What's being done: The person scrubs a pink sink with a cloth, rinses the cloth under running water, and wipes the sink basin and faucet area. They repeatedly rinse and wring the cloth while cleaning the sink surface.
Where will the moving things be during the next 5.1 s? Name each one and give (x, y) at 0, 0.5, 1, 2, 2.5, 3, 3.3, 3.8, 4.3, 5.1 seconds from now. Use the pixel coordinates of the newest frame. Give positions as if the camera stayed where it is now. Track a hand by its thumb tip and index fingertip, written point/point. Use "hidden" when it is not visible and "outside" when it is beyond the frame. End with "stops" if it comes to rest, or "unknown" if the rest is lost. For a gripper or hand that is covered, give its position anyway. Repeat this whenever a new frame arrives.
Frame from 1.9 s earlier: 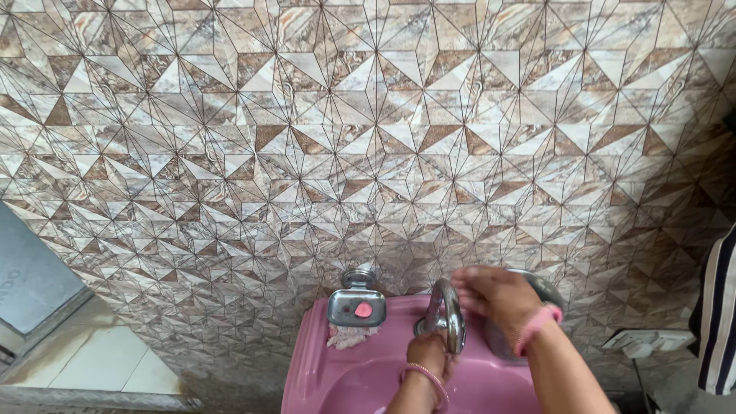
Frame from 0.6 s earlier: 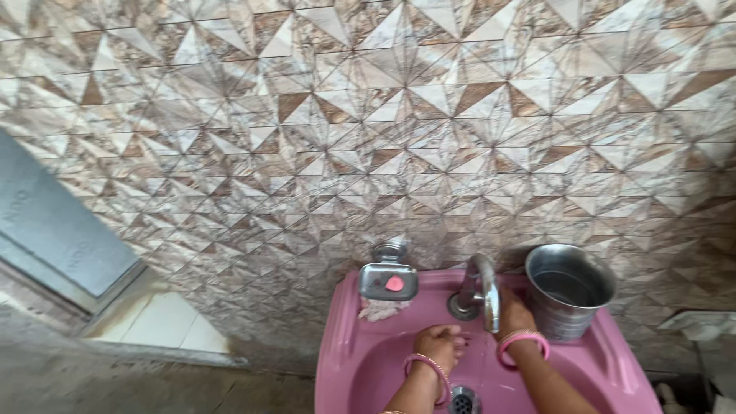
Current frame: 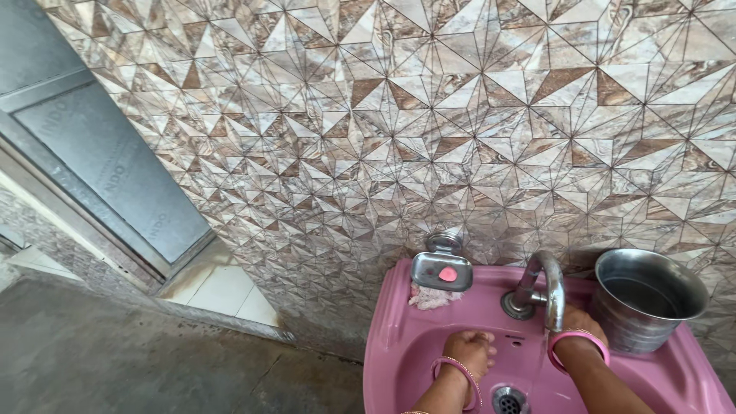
left hand: (485, 336)/(494, 340) (490, 354)/(499, 358) (494, 365)/(506, 370) (491, 358)/(503, 361) (501, 354)/(506, 353) (515, 356)/(529, 353) (509, 359)/(519, 357) (488, 363)/(498, 362) (426, 332)/(433, 334) (382, 280)/(389, 281)
right hand: (556, 319)/(559, 319) (528, 360)/(514, 364) (560, 344)/(560, 323) (561, 311)/(538, 302) (553, 347)/(534, 335) (577, 319)/(559, 306) (554, 343)/(533, 336) (553, 358)/(540, 348) (549, 332)/(542, 332) (398, 250)/(391, 253)

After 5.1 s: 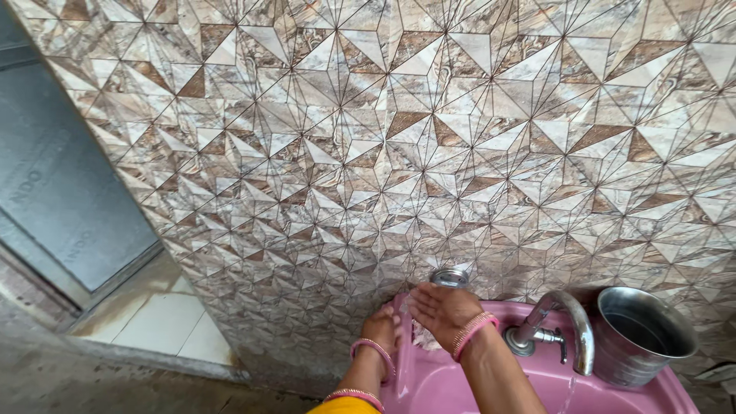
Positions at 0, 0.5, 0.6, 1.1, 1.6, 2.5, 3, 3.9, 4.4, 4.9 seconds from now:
chrome tap handle: (559, 340) (559, 340) (559, 340) (559, 340) (559, 340) (559, 340) (559, 340) (564, 329) (581, 340) (581, 340)
left hand: (392, 312)/(399, 313) (433, 342)/(440, 336) (452, 361)/(458, 355) outside/(540, 410) outside outside outside/(582, 412) outside/(569, 409) outside outside
right hand: (432, 285)/(418, 287) (490, 350)/(474, 344) (510, 370)/(498, 364) (569, 388)/(563, 373) (560, 359)/(554, 355) (561, 360)/(552, 358) (566, 353)/(558, 354) (559, 346)/(554, 342) (582, 398)/(580, 372) outside

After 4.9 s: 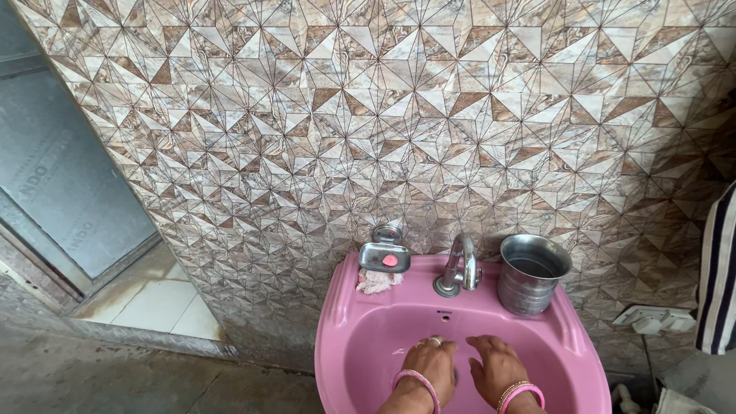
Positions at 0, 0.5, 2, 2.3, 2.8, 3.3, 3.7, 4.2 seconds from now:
left hand: (450, 365)/(450, 351) (459, 345)/(459, 346) (448, 355)/(438, 312) (445, 349)/(436, 307) (446, 345)/(436, 303) (443, 343)/(434, 301) (429, 345)/(418, 305) (413, 337)/(399, 300)
right hand: (474, 361)/(471, 339) (481, 345)/(484, 340) (467, 319)/(472, 301) (462, 332)/(468, 313) (461, 327)/(471, 296) (458, 297)/(478, 265) (456, 286)/(471, 253) (457, 286)/(465, 255)

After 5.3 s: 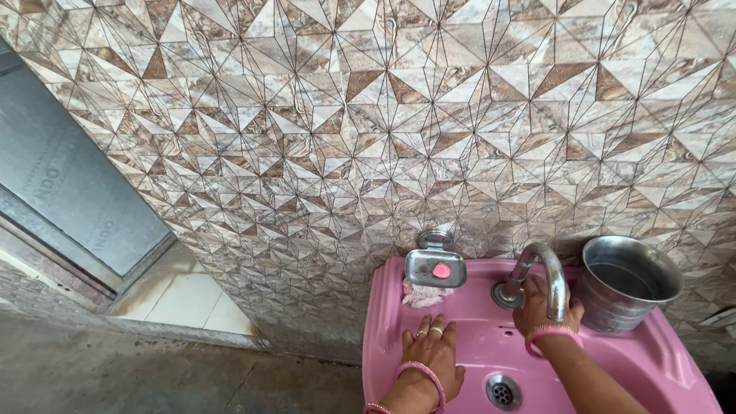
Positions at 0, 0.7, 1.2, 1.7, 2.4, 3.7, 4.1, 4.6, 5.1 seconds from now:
left hand: (459, 373)/(448, 323) (477, 356)/(464, 305) (478, 369)/(469, 317) (438, 385)/(437, 334) (397, 351)/(401, 321) stops
right hand: (518, 311)/(527, 277) (521, 323)/(526, 280) (527, 322)/(525, 280) (516, 324)/(519, 285) (525, 322)/(520, 284) (510, 310)/(515, 276) (512, 311)/(514, 275) (514, 313)/(514, 279) (476, 331)/(476, 300)

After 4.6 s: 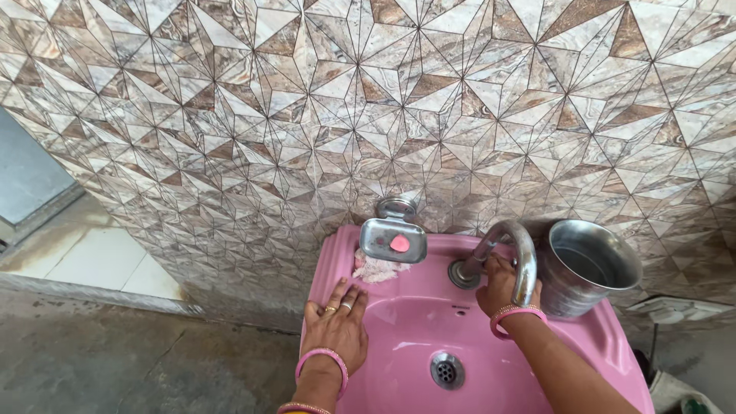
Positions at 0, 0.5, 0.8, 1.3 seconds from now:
pale pink cloth: (377, 268) (377, 268) (365, 276) (394, 272)
right hand: (483, 295)/(487, 260) (444, 313)/(447, 279) (384, 289)/(372, 261) (404, 284)/(395, 264)

